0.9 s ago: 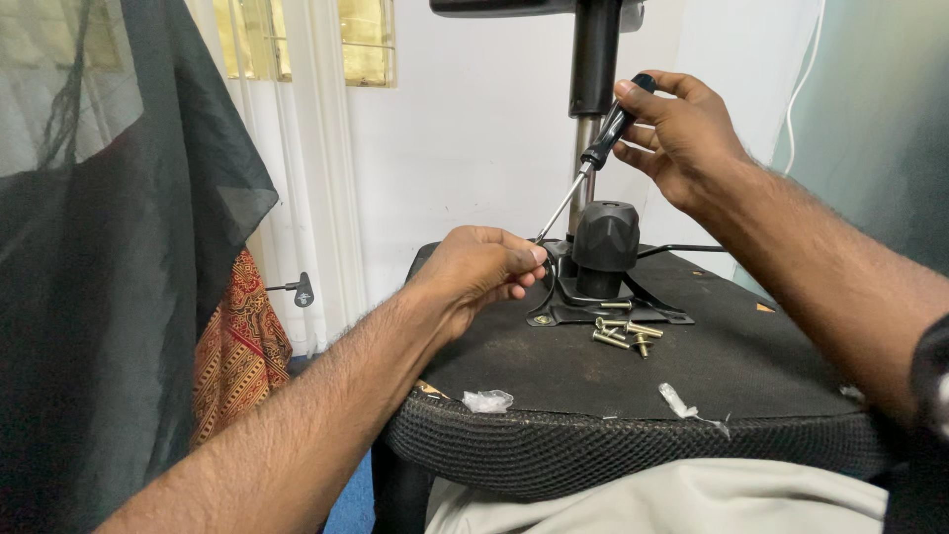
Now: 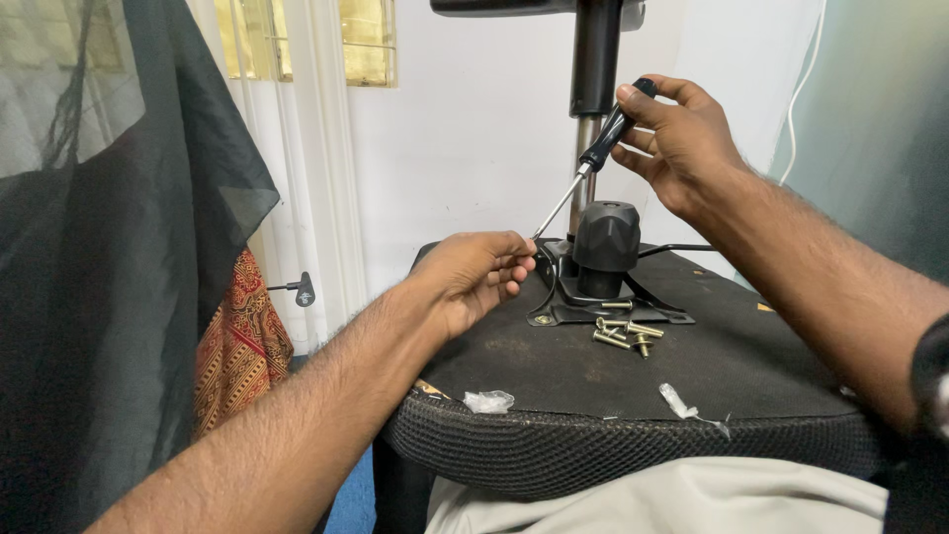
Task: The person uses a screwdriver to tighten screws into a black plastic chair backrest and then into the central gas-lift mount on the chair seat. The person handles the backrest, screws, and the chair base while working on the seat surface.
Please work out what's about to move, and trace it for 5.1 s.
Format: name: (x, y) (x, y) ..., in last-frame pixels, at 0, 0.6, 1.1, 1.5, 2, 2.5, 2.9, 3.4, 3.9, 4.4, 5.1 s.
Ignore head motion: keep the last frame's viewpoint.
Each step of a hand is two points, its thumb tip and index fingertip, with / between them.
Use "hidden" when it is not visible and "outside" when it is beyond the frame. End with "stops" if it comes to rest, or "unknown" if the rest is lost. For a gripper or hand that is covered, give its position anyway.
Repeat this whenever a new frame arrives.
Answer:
black-handled screwdriver: (596, 154) (596, 158) (589, 157) (588, 166) (566, 198) (563, 206) (560, 205) (552, 208) stops
left hand: (523, 247)/(528, 253) (525, 249)/(532, 256) (518, 249)/(516, 249) (500, 247)/(507, 261) (524, 249)/(520, 259) (521, 230)/(515, 259) (530, 146)/(529, 148) (560, 153)/(552, 142) (581, 159)/(535, 148) (569, 156)/(565, 167) (563, 158)/(570, 168)
right hand: (627, 94)/(644, 84) (629, 96)/(644, 87) (624, 99)/(633, 80) (611, 108)/(615, 84) (576, 137)/(573, 102) (567, 137)/(570, 111) (563, 126)/(561, 112) (554, 131)/(546, 117) (564, 126)/(544, 109) stops

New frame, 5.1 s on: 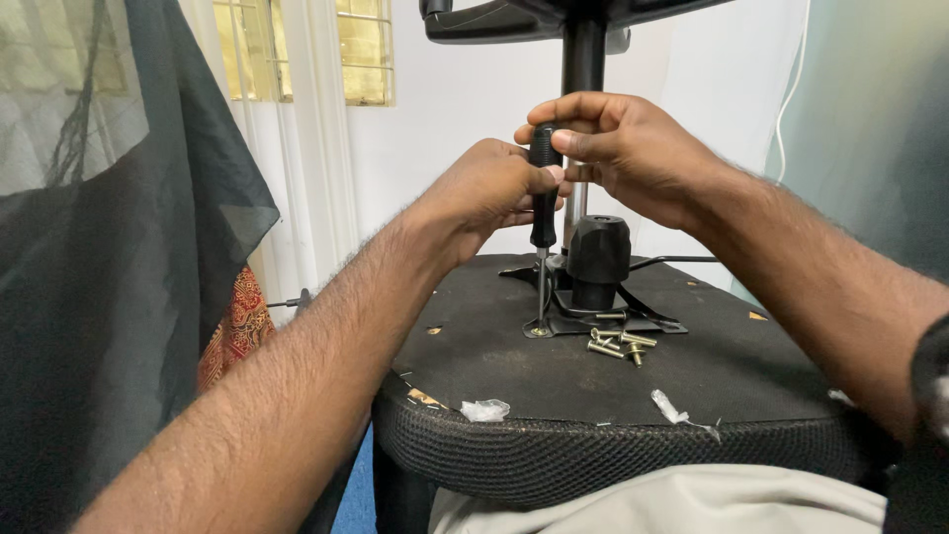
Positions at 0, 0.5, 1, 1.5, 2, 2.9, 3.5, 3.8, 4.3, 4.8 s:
left hand: (553, 174)/(560, 184) (576, 189)/(531, 213) (559, 187)/(555, 196) (571, 176)/(570, 197) (575, 189)/(551, 192) (562, 186)/(555, 191) (556, 181)/(563, 199) (551, 187)/(553, 199) (566, 182)/(554, 211) (568, 190)/(546, 190)

